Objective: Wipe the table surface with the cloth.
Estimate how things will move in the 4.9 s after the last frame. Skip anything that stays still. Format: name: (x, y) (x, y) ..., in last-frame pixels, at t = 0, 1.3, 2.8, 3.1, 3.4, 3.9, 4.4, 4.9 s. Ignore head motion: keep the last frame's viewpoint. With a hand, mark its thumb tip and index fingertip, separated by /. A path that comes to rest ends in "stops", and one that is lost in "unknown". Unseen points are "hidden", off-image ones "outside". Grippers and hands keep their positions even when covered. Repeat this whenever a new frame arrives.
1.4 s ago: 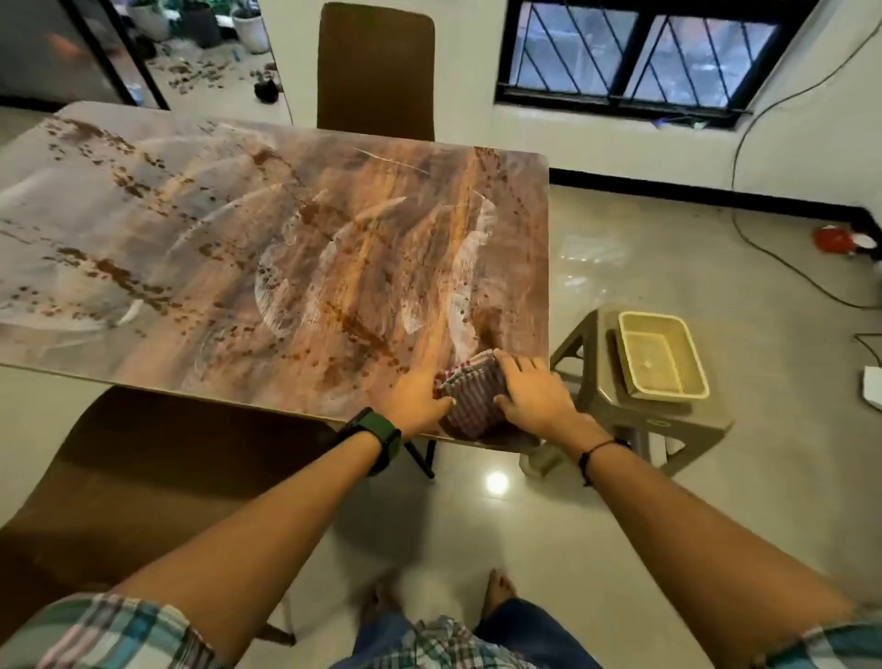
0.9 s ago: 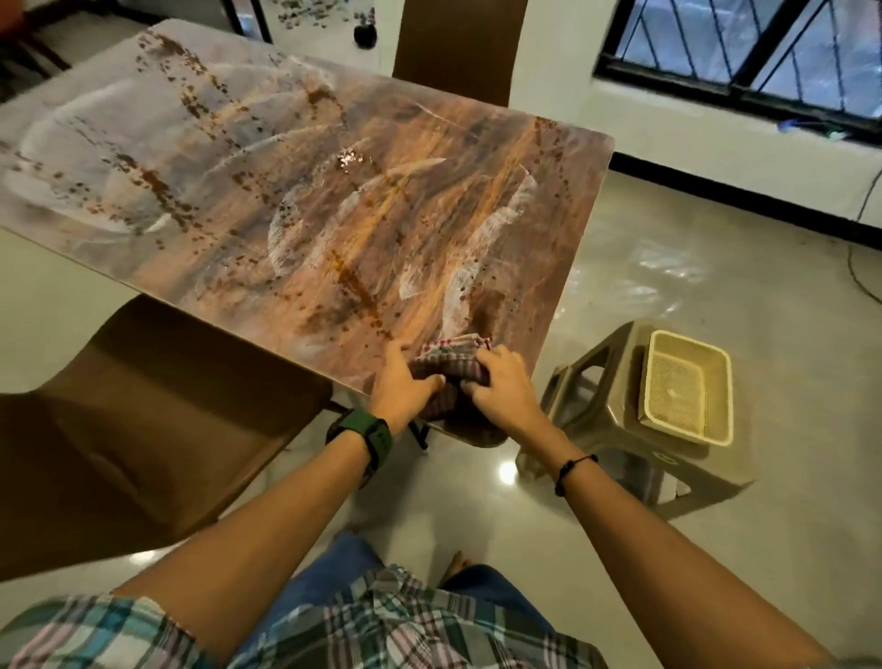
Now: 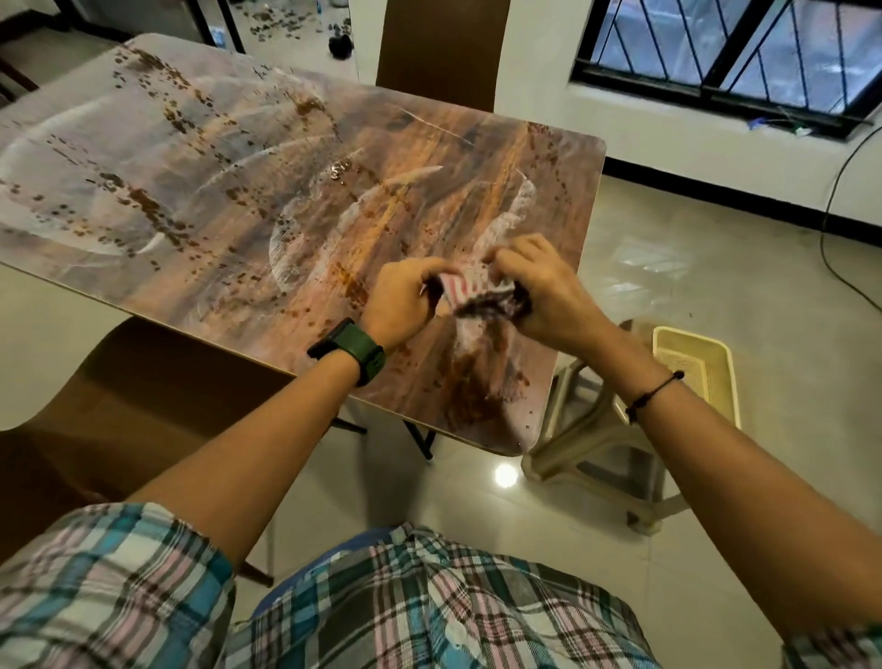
checkered red and green cloth: (477, 292) (480, 373) (378, 355) (343, 343) (340, 337) (336, 333) (369, 323) (391, 316)
left hand: (433, 281)/(458, 276) (306, 332)/(308, 311) (291, 366)/(286, 334) (269, 368)/(264, 337) (263, 353)/(259, 326) (252, 356)/(255, 334) (299, 303)/(288, 285) (333, 297)/(318, 278)
right hand: (484, 300)/(491, 280) (471, 420)/(451, 386) (333, 393)/(321, 380) (286, 375)/(266, 347) (290, 380)/(269, 358) (294, 366)/(275, 348) (327, 357)/(312, 343) (355, 350)/(335, 327)

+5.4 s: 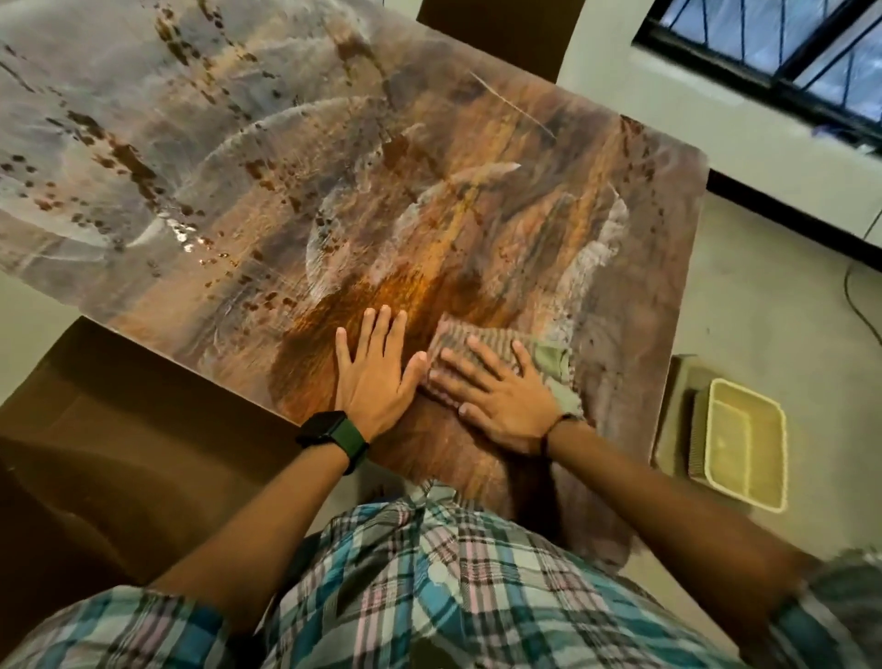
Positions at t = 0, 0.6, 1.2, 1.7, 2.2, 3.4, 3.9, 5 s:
checkered red and green cloth: (499, 372) (569, 333) (610, 351) (616, 401) (616, 397) (629, 308) (595, 348) (539, 303)
left hand: (424, 351)/(401, 309) (483, 376)/(469, 329) (526, 399)/(512, 351) (557, 400)/(544, 361) (556, 391)/(544, 355) (621, 339)/(566, 313) (547, 341)/(523, 327) (547, 295)/(498, 294)
right hand: (458, 397)/(436, 363) (520, 328)/(515, 296) (558, 342)/(559, 310) (576, 408)/(578, 371) (585, 403)/(578, 367) (601, 333)/(570, 313) (570, 385)/(534, 365) (541, 350)/(497, 335)

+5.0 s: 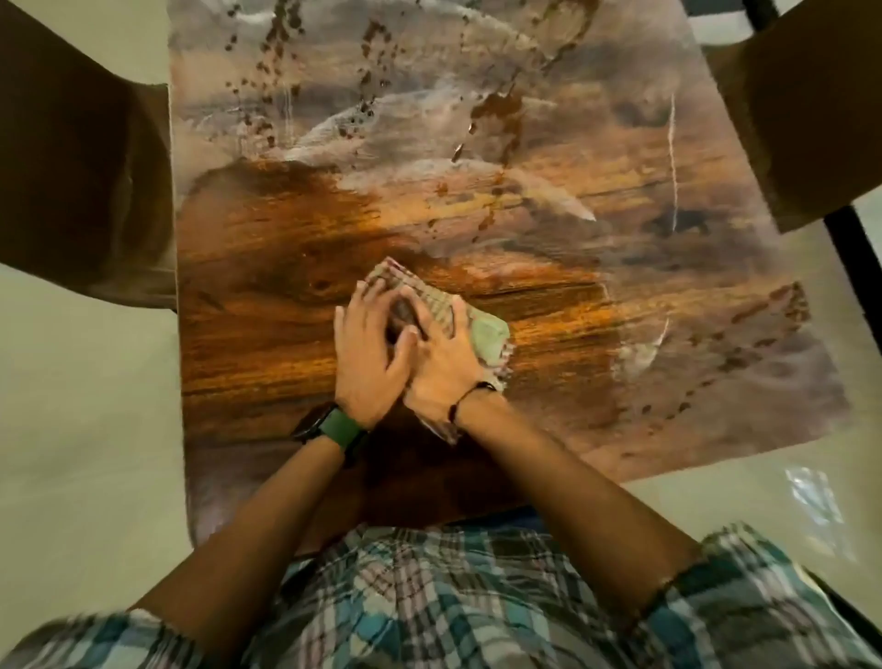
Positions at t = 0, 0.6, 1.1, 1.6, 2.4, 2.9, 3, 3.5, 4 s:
checkered red and green cloth: (441, 338) (376, 297) (494, 231) (509, 196) (385, 173) (262, 178) (268, 235) (248, 219) (254, 182)
left hand: (411, 322)/(396, 285) (370, 314)/(331, 284) (354, 296)/(328, 266) (284, 228)/(265, 209) (268, 226)/(236, 204) (254, 226)/(200, 204) (249, 223)/(195, 205) (240, 215)/(190, 209) (253, 222)/(204, 207)
right hand: (387, 369)/(373, 320) (341, 320)/(307, 280) (438, 221)/(433, 184) (471, 188)/(471, 153) (334, 165)/(333, 127) (216, 204)/(192, 173) (244, 271)/(201, 244) (232, 267)/(185, 232) (214, 205)/(190, 173)

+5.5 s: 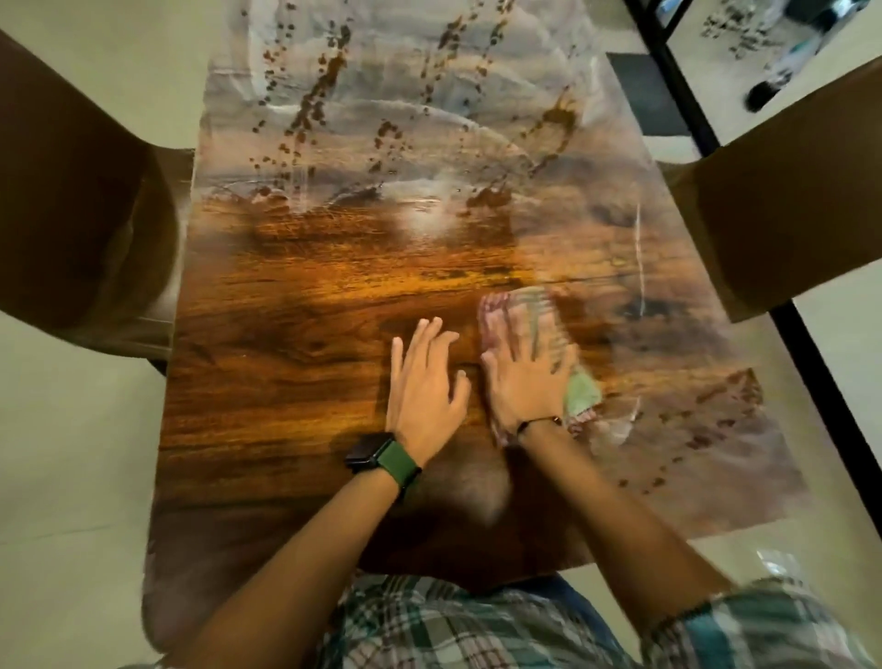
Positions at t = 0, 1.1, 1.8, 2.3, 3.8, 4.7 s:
checkered red and green cloth: (535, 361) (658, 434) (544, 513) (710, 480) (738, 416) (638, 374)
left hand: (460, 367)/(455, 328) (550, 401)/(531, 367) (549, 395)/(536, 399) (600, 420)/(584, 403) (644, 396)/(618, 343) (579, 365)/(554, 325)
right hand: (489, 350)/(497, 309) (613, 433)/(609, 390) (473, 536)/(455, 484) (665, 471)/(668, 423) (702, 403)/(693, 364) (604, 388)/(587, 349)

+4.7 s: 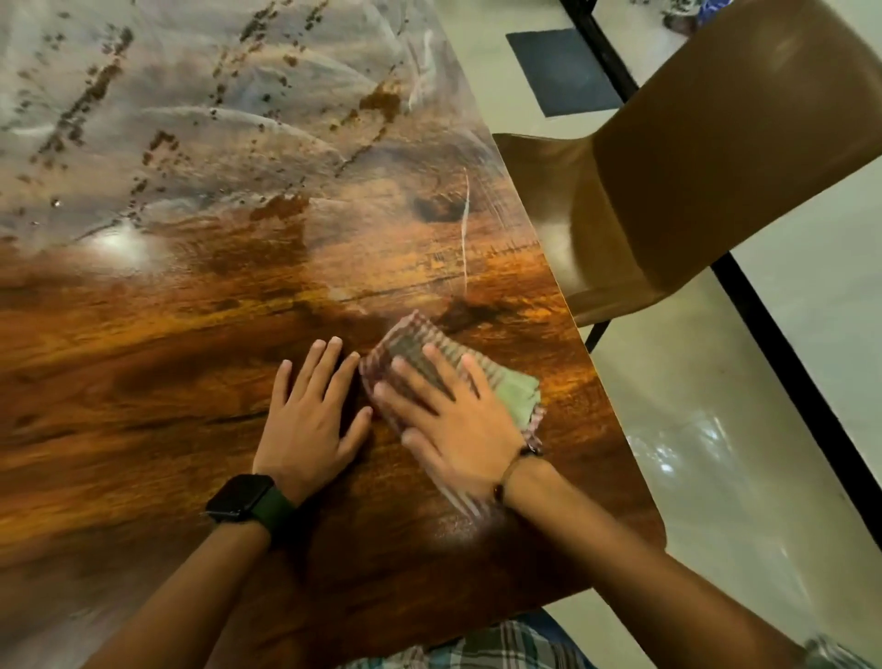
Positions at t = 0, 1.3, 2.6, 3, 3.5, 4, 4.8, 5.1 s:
checkered red and green cloth: (448, 404) (517, 254) (367, 265) (361, 263) (101, 342) outside outside outside
left hand: (369, 404)/(355, 353) (250, 360)/(215, 321) (209, 301)/(196, 266) (98, 318)/(103, 287) outside outside outside outside
right hand: (404, 428)/(381, 381) (481, 245)/(486, 208) (330, 255)/(343, 210) (325, 254)/(324, 212) (52, 344)/(33, 303) outside outside outside

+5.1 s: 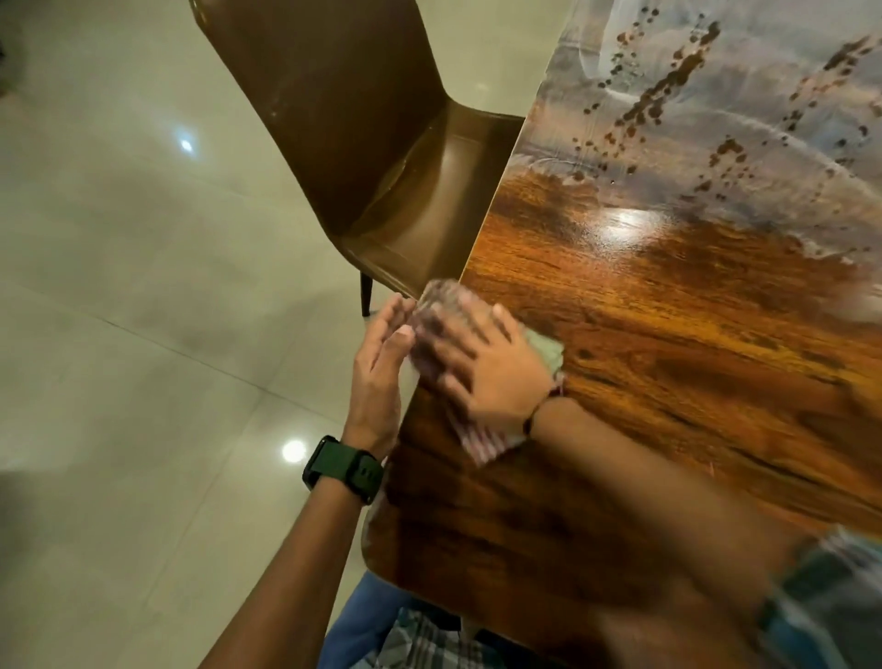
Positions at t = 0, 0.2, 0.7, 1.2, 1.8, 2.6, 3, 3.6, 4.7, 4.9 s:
checkered red and green cloth: (480, 370) (502, 279) (479, 403) (436, 532) (541, 536) (828, 620) (600, 527) outside (776, 465) outside
left hand: (411, 328)/(406, 293) (396, 344)/(389, 308) (413, 338)/(410, 307) (392, 363)/(403, 330) (493, 479)/(478, 415) (582, 521)/(581, 455) (570, 485)/(568, 428) (703, 505)/(667, 432) (720, 451)/(672, 395) (762, 455)/(716, 391)
right hand: (439, 369)/(420, 325) (463, 280)/(459, 239) (435, 412)/(419, 365) (402, 580)/(371, 532) (493, 551)/(482, 487) (792, 596)/(812, 538) (552, 527)/(554, 468) outside (743, 456)/(745, 399) outside

